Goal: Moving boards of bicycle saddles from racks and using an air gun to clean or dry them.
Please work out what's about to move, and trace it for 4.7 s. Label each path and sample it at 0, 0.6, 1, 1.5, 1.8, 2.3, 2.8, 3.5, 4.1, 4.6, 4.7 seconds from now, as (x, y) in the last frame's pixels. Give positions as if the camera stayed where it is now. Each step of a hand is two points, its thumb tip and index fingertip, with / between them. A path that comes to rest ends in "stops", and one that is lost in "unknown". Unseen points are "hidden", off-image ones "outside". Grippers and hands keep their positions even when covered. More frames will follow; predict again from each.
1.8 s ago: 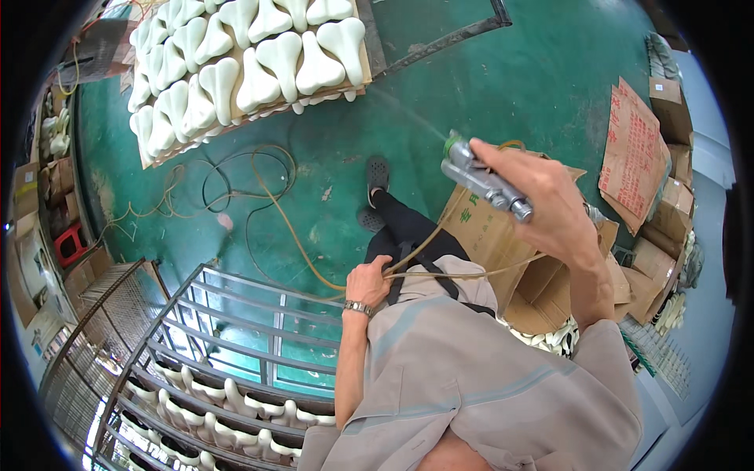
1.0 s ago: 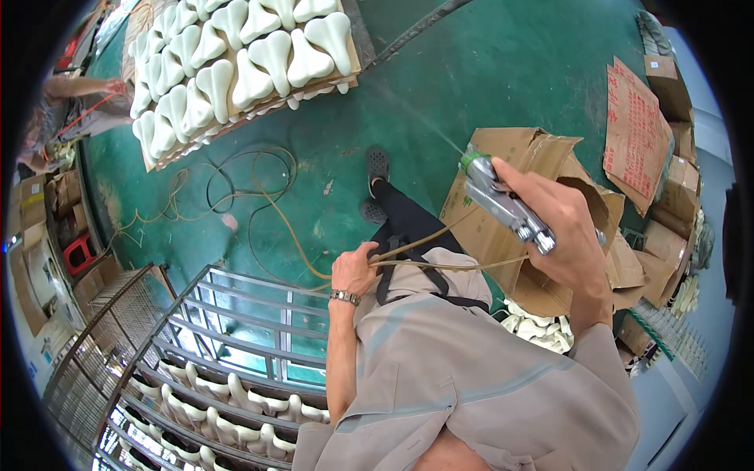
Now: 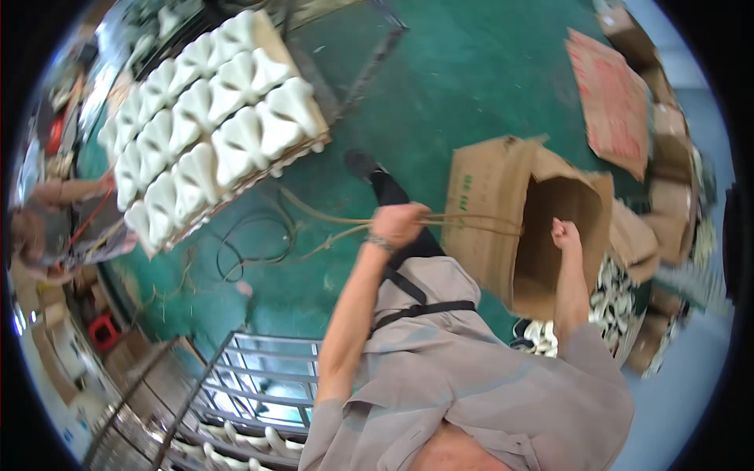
pair of yellowish hoses: (412, 219) (389, 174) stops
light wooden board of white saddles: (203, 130) (203, 130) (239, 149) (207, 166) (194, 254) (257, 364) (320, 382) (304, 383) (296, 398) (317, 397) (318, 389)
left hand: (441, 212)/(444, 206) (375, 128)/(371, 124) (327, 139)/(320, 144) (339, 164)/(339, 168) (372, 256)/(368, 255) (433, 342)/(428, 338) (492, 326)/(487, 327) (457, 343)/(454, 345) (391, 392)/(383, 384) (378, 406)/(365, 397) (376, 399)/(365, 387)
right hand: (580, 217)/(581, 218) (315, 88)/(316, 90) (279, 62)/(278, 66) (263, 62)/(262, 70) (276, 106)/(275, 115) (303, 198)/(297, 206) (374, 236)/(351, 238) (338, 298)/(333, 297) (318, 367)/(318, 365) (272, 335)/(275, 329) (272, 334)/(276, 329)

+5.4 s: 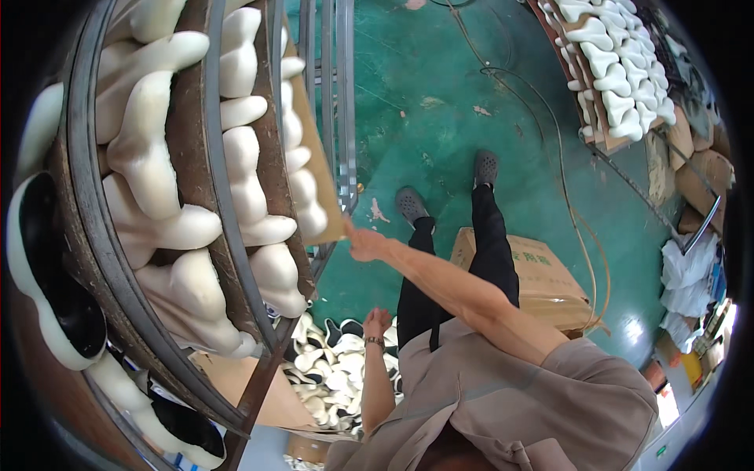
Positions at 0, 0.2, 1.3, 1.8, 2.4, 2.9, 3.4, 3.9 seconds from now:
metal spray gun with green nozzle: hidden hidden hidden (557, 320) (560, 345) (672, 300) hidden hidden
pair of yellowish hoses: (575, 218) (575, 218) (575, 326) hidden hidden (634, 93) (579, 13) outside
light wooden board of white saddles: (295, 141) (231, 15) stops
left hand: (376, 307)/(378, 307) (370, 278)/(367, 274) (570, 337)/(570, 327) (667, 443)/(656, 442) unknown
right hand: (360, 252)/(352, 234) (369, 268)/(358, 261) (558, 348)/(552, 342) (562, 324)/(543, 311) (569, 336)/(566, 335) (674, 291)/(672, 283) unknown

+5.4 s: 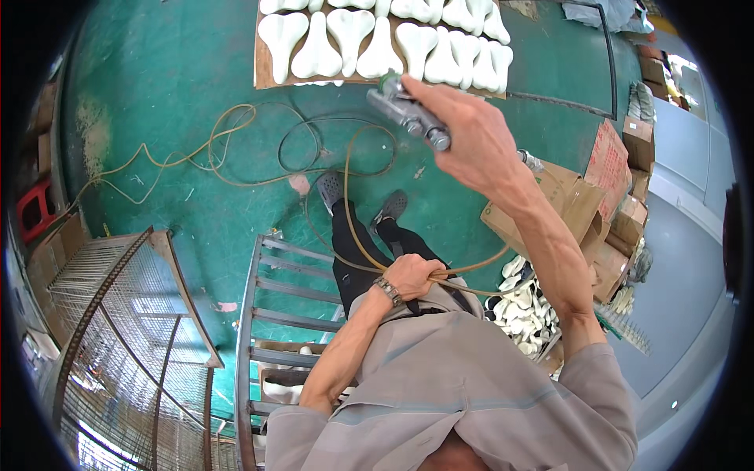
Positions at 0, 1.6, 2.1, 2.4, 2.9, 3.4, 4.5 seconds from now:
metal spray gun with green nozzle: (406, 112) (505, 153) (557, 157) (573, 165) (592, 153) (593, 162) (610, 170)
pair of yellowish hoses: (434, 277) (443, 268) (493, 246) (512, 235) (523, 236) (520, 244) (565, 218)
left hand: (436, 276)/(441, 271) (446, 269)/(450, 265) (494, 246)/(498, 238) (512, 237)/(518, 229) (535, 242)/(527, 229) (530, 248)/(523, 236) (572, 223)/(566, 211)
right hand: (441, 132)/(408, 83) (520, 169)/(513, 126) (567, 174)/(559, 142) (584, 175)/(578, 146) (595, 168)/(596, 140) (594, 173)/(600, 148) (615, 177)/(612, 158)

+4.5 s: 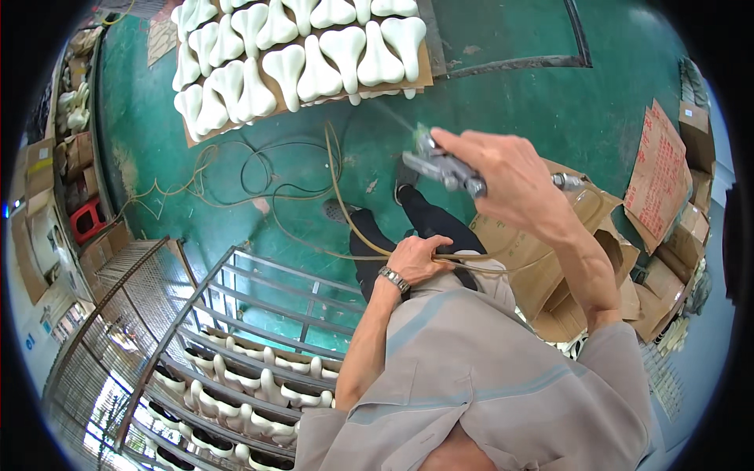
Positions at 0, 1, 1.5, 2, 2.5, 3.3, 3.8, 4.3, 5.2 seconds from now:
metal spray gun with green nozzle: (442, 165) (471, 199) (482, 235) (540, 176) (580, 209) (612, 281) hidden hidden hidden
pair of yellowish hoses: (436, 258) (421, 285) (418, 295) (451, 281) (494, 262) (533, 273) (532, 246) (462, 147) (462, 147)
left hand: (451, 266)/(446, 244) (436, 296)/(435, 275) (432, 307)/(435, 284) (465, 292)/(466, 267) (511, 271)/(508, 248) (536, 273)/(549, 253) (532, 263)/(548, 238) (445, 213)/(434, 198) (458, 88)/(452, 87)
right hand: (481, 178)/(435, 137) (491, 217)/(475, 173) (501, 250)/(487, 212) (550, 199)/(549, 159) (594, 221)/(587, 183) (611, 279)/(609, 281) (584, 272)/(580, 270) (573, 243)/(569, 247) (547, 125)/(547, 131)

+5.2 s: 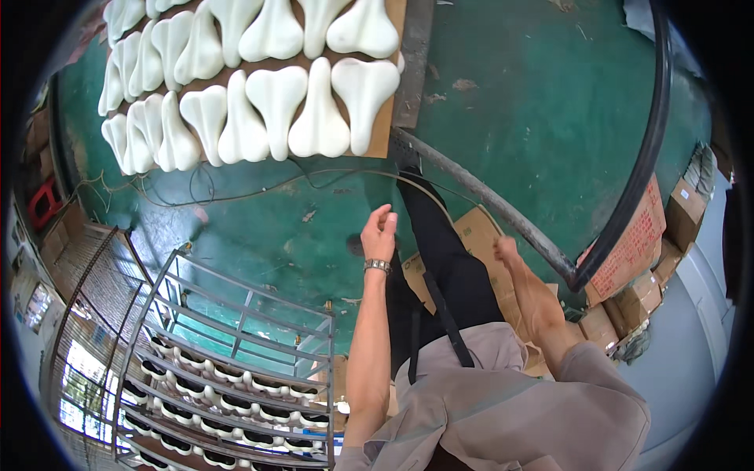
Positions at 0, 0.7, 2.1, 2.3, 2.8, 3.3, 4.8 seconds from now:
dark wooden board of white saddles: (242, 53) (242, 53) (216, 260) (227, 291) (261, 317) (268, 314) (244, 316)
left hand: (390, 213)/(385, 203) (363, 173)/(352, 171) (362, 339)/(359, 334) (363, 353)/(362, 351) (387, 365)/(381, 362) (392, 353)/(386, 352) (310, 355)/(310, 349)
right hand: (495, 237)/(491, 244) (419, 43)/(421, 41) (316, 186)/(310, 178) (309, 253)/(303, 239) (377, 302)/(374, 290) (363, 310)/(363, 297) (229, 315)/(240, 312)

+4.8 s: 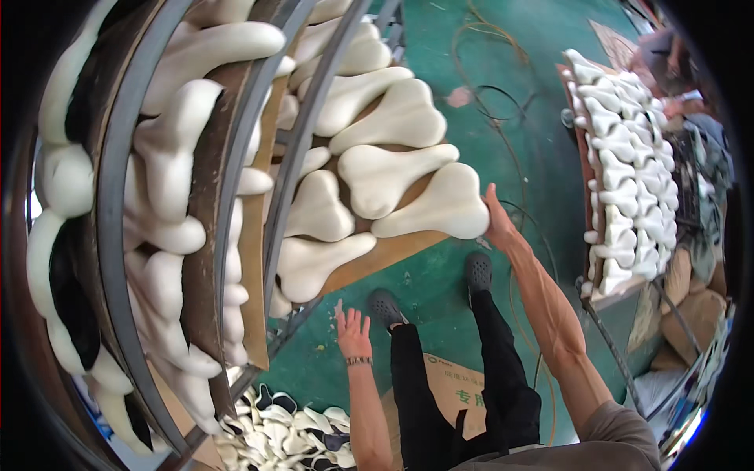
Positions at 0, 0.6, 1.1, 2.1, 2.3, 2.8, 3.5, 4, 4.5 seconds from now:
pair of yellowish hoses: (536, 336) (536, 336) (536, 336) (495, 470) outside hidden outside (680, 414) hidden
dark wooden board of white saddles: (353, 177) (320, 200) (283, 201) hidden hidden hidden hidden hidden hidden
left hand: (350, 322)/(340, 310) (328, 373)/(322, 359) (317, 384)/(312, 373) outside outside unknown
right hand: (491, 184)/(459, 195) (382, 299)/(367, 286) (282, 327)/(295, 333) outside outside (452, 459)/(444, 467) unknown

